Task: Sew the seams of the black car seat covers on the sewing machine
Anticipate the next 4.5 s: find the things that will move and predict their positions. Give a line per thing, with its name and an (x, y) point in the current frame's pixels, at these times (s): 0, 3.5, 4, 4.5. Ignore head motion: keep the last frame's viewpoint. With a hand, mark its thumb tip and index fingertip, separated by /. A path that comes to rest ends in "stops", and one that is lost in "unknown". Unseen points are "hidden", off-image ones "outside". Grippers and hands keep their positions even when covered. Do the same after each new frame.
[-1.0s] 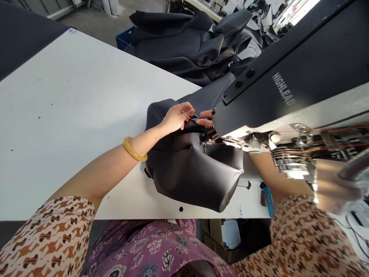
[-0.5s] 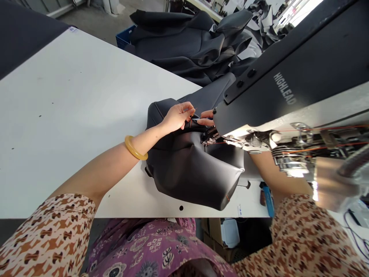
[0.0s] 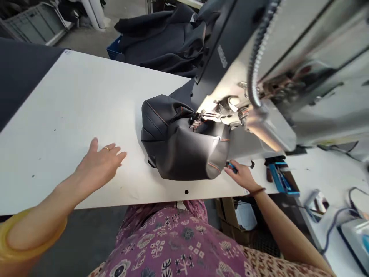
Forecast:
blue thread snips: (231, 166) (245, 166) stops
left hand: (129, 158)/(140, 156) (176, 141)/(187, 138) (175, 139)/(190, 134) (180, 141)/(187, 139)

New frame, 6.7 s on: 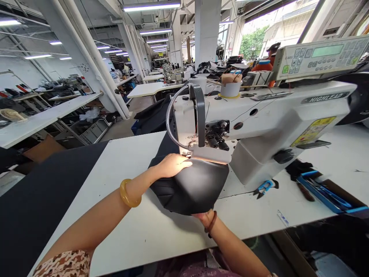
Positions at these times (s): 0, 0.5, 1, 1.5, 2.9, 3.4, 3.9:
black car seat cover: hidden (187, 181) (189, 178) (185, 171) (197, 176) stops

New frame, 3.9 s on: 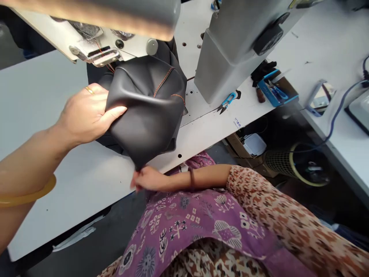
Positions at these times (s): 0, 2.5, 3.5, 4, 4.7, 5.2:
black car seat cover: (144, 108) (72, 117) (68, 105) (68, 102) (80, 120) (59, 122)
left hand: (123, 108)/(114, 117) (54, 164)/(64, 170) (115, 108)/(124, 107) (123, 110)/(133, 107) (98, 171)/(98, 189) (124, 113)/(137, 105)
right hand: (134, 184)/(132, 189) (146, 113)/(131, 102) (146, 107)/(143, 105) (147, 104)/(141, 104) (146, 112)/(139, 108) (146, 117)/(140, 112)

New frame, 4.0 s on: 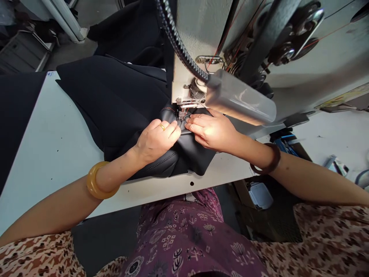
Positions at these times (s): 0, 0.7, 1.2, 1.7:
black car seat cover: (141, 115) (136, 128) (128, 127) (123, 124)
left hand: (176, 132)/(180, 131) (121, 172)/(113, 190) (174, 134)/(184, 131) (172, 133)/(180, 128)
right hand: (194, 133)/(185, 129) (190, 139)/(183, 133) (190, 143)/(184, 136) (189, 137)/(184, 131)

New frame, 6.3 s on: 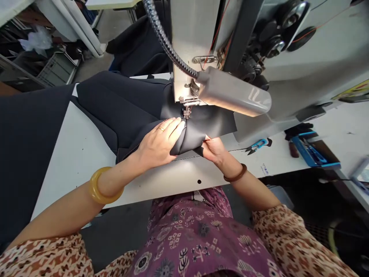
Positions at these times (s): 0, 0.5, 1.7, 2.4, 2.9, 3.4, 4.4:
left hand: (175, 151)/(183, 124) (178, 151)/(186, 128) (177, 143)/(189, 129) (178, 139)/(188, 125) (175, 151)/(191, 134) (172, 139)/(189, 134) (175, 136)/(186, 129)
right hand: (192, 126)/(187, 123) (195, 146)/(201, 147) (204, 124)/(211, 129) (203, 120)/(209, 130) (192, 146)/(191, 142) (202, 120)/(209, 133) unknown

